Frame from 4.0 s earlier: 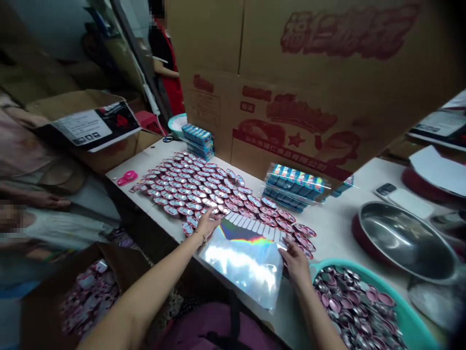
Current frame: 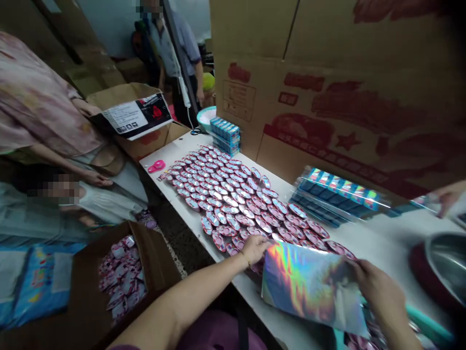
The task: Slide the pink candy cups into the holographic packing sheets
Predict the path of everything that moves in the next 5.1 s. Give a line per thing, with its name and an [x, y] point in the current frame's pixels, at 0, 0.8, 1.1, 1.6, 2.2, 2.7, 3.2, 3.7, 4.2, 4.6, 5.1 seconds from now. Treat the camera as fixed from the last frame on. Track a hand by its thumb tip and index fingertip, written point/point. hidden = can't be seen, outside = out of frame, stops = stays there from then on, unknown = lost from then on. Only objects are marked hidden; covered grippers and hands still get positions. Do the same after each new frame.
holographic sticker sheet: [313, 287] [310, 272] [302, 264] [302, 264] [302, 264] [299, 263] [303, 267] [302, 266] stops
small holographic sticker: hidden hidden [263, 210] [257, 202] [261, 200] [265, 196] [265, 196] [265, 196] hidden hidden hidden
left hand: [271, 244]/[269, 249] [267, 237]/[265, 241] [253, 205]/[257, 213] [254, 195]/[253, 197] [257, 195]/[257, 194] [260, 232]/[258, 225] [261, 233]/[264, 228] [261, 233]/[263, 228] [261, 209]/[264, 214] [274, 205]/[270, 207] [272, 202]/[270, 205]
right hand: [348, 263]/[348, 263] [275, 245]/[271, 245] [269, 208]/[268, 214] unknown

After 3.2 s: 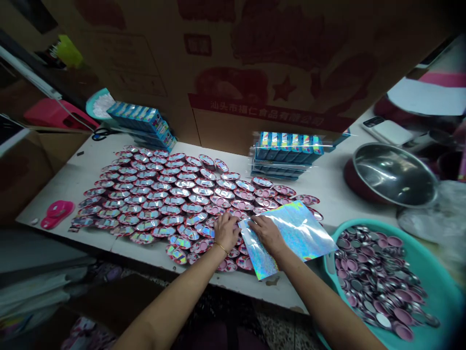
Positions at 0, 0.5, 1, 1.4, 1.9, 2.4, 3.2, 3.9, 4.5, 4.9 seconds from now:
small holographic sticker: hidden hidden [241, 206] [244, 197] [243, 193] [245, 193] [244, 195] [244, 195] hidden hidden
small holographic sticker: hidden hidden hidden hidden hidden hidden [263, 231] [242, 205] stops
left hand: [239, 230]/[240, 222] [239, 229]/[240, 222] [229, 205]/[234, 208] [240, 194]/[237, 197] [236, 189]/[235, 192] [234, 189]/[232, 188] [249, 229]/[242, 222] [235, 204]/[234, 202] [232, 200]/[232, 193] [253, 228]/[248, 219]
right hand: [252, 227]/[247, 224] [251, 229]/[247, 227] [252, 205]/[252, 209] [252, 198]/[251, 200] [254, 195]/[252, 197] [251, 194]/[254, 194] [266, 225]/[263, 227] [251, 206]/[250, 208] [257, 203]/[258, 201] [264, 216]/[256, 211]

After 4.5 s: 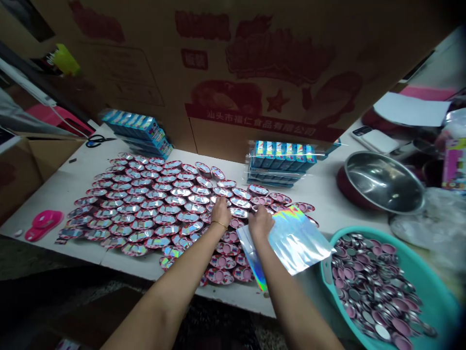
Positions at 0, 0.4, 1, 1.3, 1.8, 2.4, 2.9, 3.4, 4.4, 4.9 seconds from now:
small holographic sticker: hidden hidden [262, 230] [234, 223] [216, 210] [216, 209] hidden hidden hidden hidden
small holographic sticker: hidden hidden hidden hidden hidden hidden hidden hidden [217, 229] [212, 219]
left hand: [229, 208]/[229, 202] [251, 237]/[245, 228] [251, 232]/[246, 226] [226, 224]/[227, 227] [210, 205]/[209, 208] [206, 204]/[204, 202] [250, 234]/[245, 227] [254, 241]/[249, 236] [210, 228]/[210, 230] [205, 216]/[206, 218]
right hand: [255, 212]/[255, 209] [261, 225]/[253, 220] [270, 227]/[269, 231] [242, 219]/[242, 223] [225, 211]/[224, 212] [224, 209]/[228, 210] [262, 226]/[256, 219] [268, 231]/[260, 228] [226, 226]/[225, 226] [221, 220]/[220, 222]

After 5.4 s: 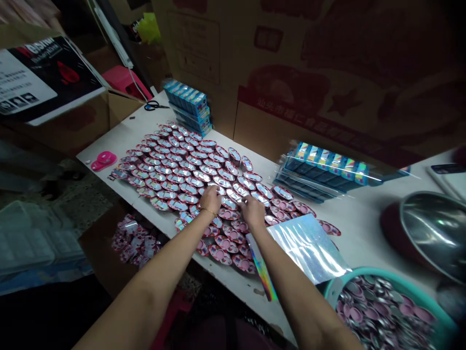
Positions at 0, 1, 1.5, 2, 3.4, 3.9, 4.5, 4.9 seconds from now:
holographic sticker sheet: [300, 253] [297, 260] [289, 259] [289, 259] [289, 259] [294, 263] [287, 266] [288, 263]
small holographic sticker: hidden hidden [295, 208] [291, 202] [291, 193] stops
small holographic sticker: hidden hidden hidden hidden hidden hidden [294, 237] [288, 210]
left hand: [222, 196]/[222, 193] [262, 235]/[259, 230] [286, 205]/[285, 211] [276, 200]/[276, 203] [276, 198]/[273, 191] [292, 228]/[286, 228] [274, 232]/[270, 232] [276, 208]/[278, 213]
right hand: [243, 202]/[244, 202] [297, 235]/[291, 235] [305, 214]/[303, 219] [299, 203]/[298, 208] [297, 205]/[297, 202] [297, 229]/[289, 221] [302, 233]/[297, 235] [301, 214]/[299, 221]

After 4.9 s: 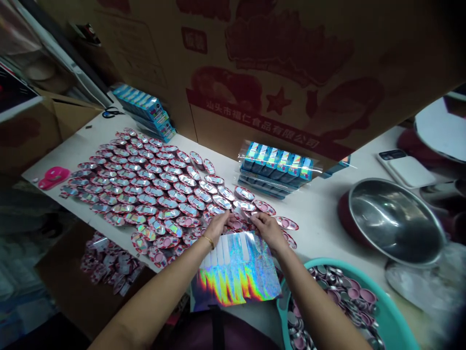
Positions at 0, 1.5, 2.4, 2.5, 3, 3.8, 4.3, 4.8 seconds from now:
small holographic sticker: hidden hidden hidden hidden hidden [236, 249] [237, 231] [236, 225]
left hand: [230, 212]/[236, 216] [235, 208]/[236, 210] [221, 245]/[217, 239] [222, 242]/[218, 239] [224, 242]/[220, 239] [224, 241]/[221, 240] [225, 229]/[230, 229] [229, 220]/[228, 216]
right hand: [250, 216]/[251, 222] [251, 216]/[249, 218] [237, 238]/[234, 231] [239, 240]/[235, 232] [243, 247]/[240, 247] [244, 253]/[241, 254] [249, 237]/[249, 240] [246, 227]/[245, 230]

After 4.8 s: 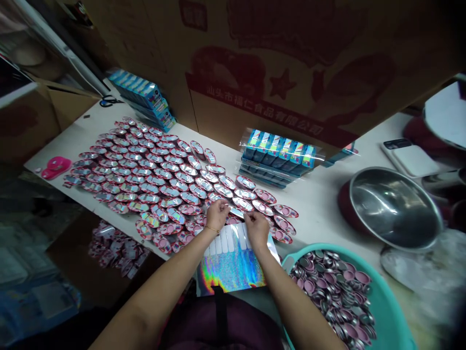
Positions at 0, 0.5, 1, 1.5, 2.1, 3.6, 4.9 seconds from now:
holographic sticker sheet: [237, 258] [237, 258] [237, 260] [235, 265] [238, 261] [238, 261] [227, 256]
small holographic sticker: hidden hidden hidden hidden [259, 208] [270, 195] [268, 195]
left hand: [230, 208]/[229, 204] [229, 207]/[230, 200] [223, 235]/[221, 231] [225, 233]/[222, 233] [243, 201]/[248, 205] [258, 188]/[260, 178] [242, 226]/[237, 225]
right hand: [247, 213]/[245, 217] [249, 212]/[252, 211] [236, 226]/[234, 222] [241, 242]/[234, 237] [273, 213]/[272, 216] [274, 198]/[279, 197] [254, 236]/[246, 229]

